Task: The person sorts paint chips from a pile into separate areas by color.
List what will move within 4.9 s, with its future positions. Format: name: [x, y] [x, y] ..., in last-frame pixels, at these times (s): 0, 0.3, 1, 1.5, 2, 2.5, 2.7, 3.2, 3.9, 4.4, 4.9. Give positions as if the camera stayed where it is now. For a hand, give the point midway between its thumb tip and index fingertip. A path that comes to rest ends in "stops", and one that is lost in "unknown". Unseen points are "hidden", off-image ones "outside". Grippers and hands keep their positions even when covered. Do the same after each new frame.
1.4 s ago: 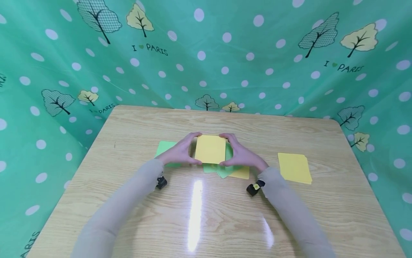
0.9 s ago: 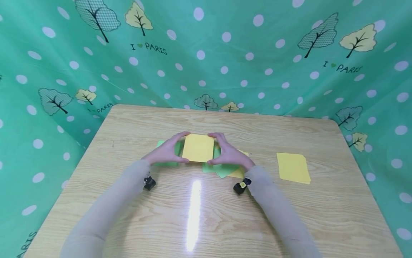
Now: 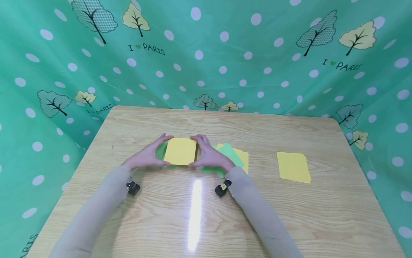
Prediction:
yellow paint chip: [180, 151] [187, 150] [217, 148] [241, 151] [264, 153] [286, 157] [292, 158] [296, 163] [294, 165] stops
left hand: [169, 151] [176, 150] [205, 147] [229, 150] [253, 152] [274, 155] [281, 157] [287, 164] [284, 158] [262, 143] [235, 141]
right hand: [187, 152] [193, 151] [224, 150] [248, 153] [272, 157] [293, 160] [298, 161] [304, 165] [301, 164] [281, 162] [258, 162]

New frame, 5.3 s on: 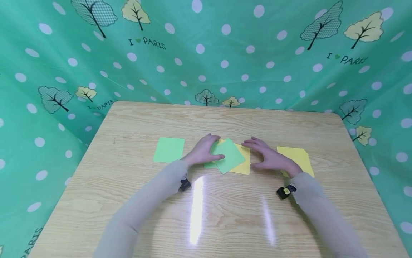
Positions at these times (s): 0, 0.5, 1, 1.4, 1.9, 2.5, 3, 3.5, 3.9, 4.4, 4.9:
green paint chip: [227, 156] [227, 155] [227, 154] [230, 149] [231, 147] [232, 145] [229, 145] [218, 146] [205, 150] [193, 149] [180, 147]
yellow paint chip: [243, 164] [243, 164] [237, 167] [237, 165] [234, 151] stops
left hand: [220, 147] [216, 159] [218, 156] [219, 150] [219, 146] [219, 145] [217, 145] [206, 146] [194, 150] [180, 149] [165, 148]
right hand: [245, 156] [233, 155] [231, 152] [232, 149] [234, 146] [235, 146] [232, 146] [222, 147] [209, 150] [197, 150] [183, 148]

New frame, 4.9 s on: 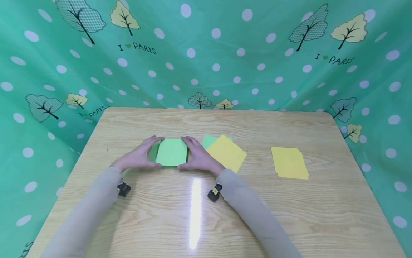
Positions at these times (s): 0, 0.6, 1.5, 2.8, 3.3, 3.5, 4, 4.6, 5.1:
green paint chip: [172, 152] [162, 154] stops
left hand: [159, 153] [149, 155] [149, 154] [177, 149] [190, 149] [198, 149] [210, 145] [220, 149] [220, 151]
right hand: [177, 152] [166, 154] [167, 155] [191, 151] [211, 147] [220, 146] [230, 149] [234, 152] [230, 154]

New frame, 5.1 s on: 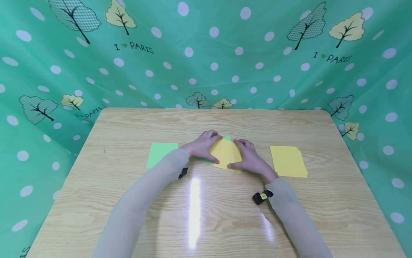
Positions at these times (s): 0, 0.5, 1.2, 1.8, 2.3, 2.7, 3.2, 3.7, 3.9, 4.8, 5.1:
yellow paint chip: [226, 154] [223, 154] [220, 148] [227, 148] [238, 153] [250, 153] [263, 155] [276, 155] [281, 156] [289, 161] [289, 161]
left hand: [219, 150] [213, 153] [213, 147] [219, 147] [228, 152] [240, 153] [253, 154] [266, 155] [272, 155] [279, 160] [279, 160]
right hand: [230, 153] [229, 155] [229, 150] [237, 149] [248, 154] [260, 156] [272, 156] [287, 156] [292, 157] [299, 162] [298, 162]

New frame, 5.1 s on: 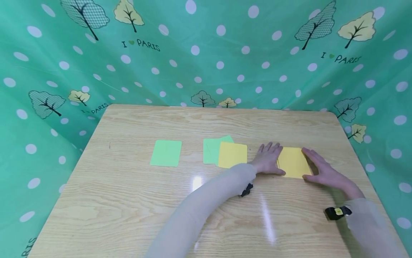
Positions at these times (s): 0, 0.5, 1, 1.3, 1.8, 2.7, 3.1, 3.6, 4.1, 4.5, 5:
yellow paint chip: [233, 155] [233, 155] [233, 155] [233, 155] [233, 155] [232, 157] [233, 157] [232, 156] [236, 155] [243, 155] [255, 156]
left hand: [283, 160] [278, 156] [262, 151] [248, 150] [231, 154] [222, 155] [222, 155] [221, 154] [225, 153] [232, 153] [245, 153]
right hand: [303, 163] [300, 159] [282, 157] [270, 156] [256, 155] [240, 157] [239, 157] [239, 156] [243, 156] [250, 157] [263, 158]

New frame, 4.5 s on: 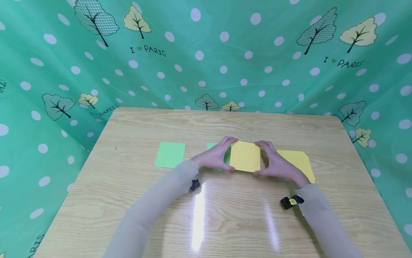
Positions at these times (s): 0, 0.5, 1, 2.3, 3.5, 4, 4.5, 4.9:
yellow paint chip: [245, 156] [257, 157] [270, 159] [296, 163] stops
left hand: [235, 155] [247, 155] [259, 157] [284, 162] [274, 156] [260, 151] [238, 146] [223, 146]
right hand: [253, 159] [266, 161] [278, 162] [304, 166] [305, 165] [291, 157] [268, 155] [254, 153]

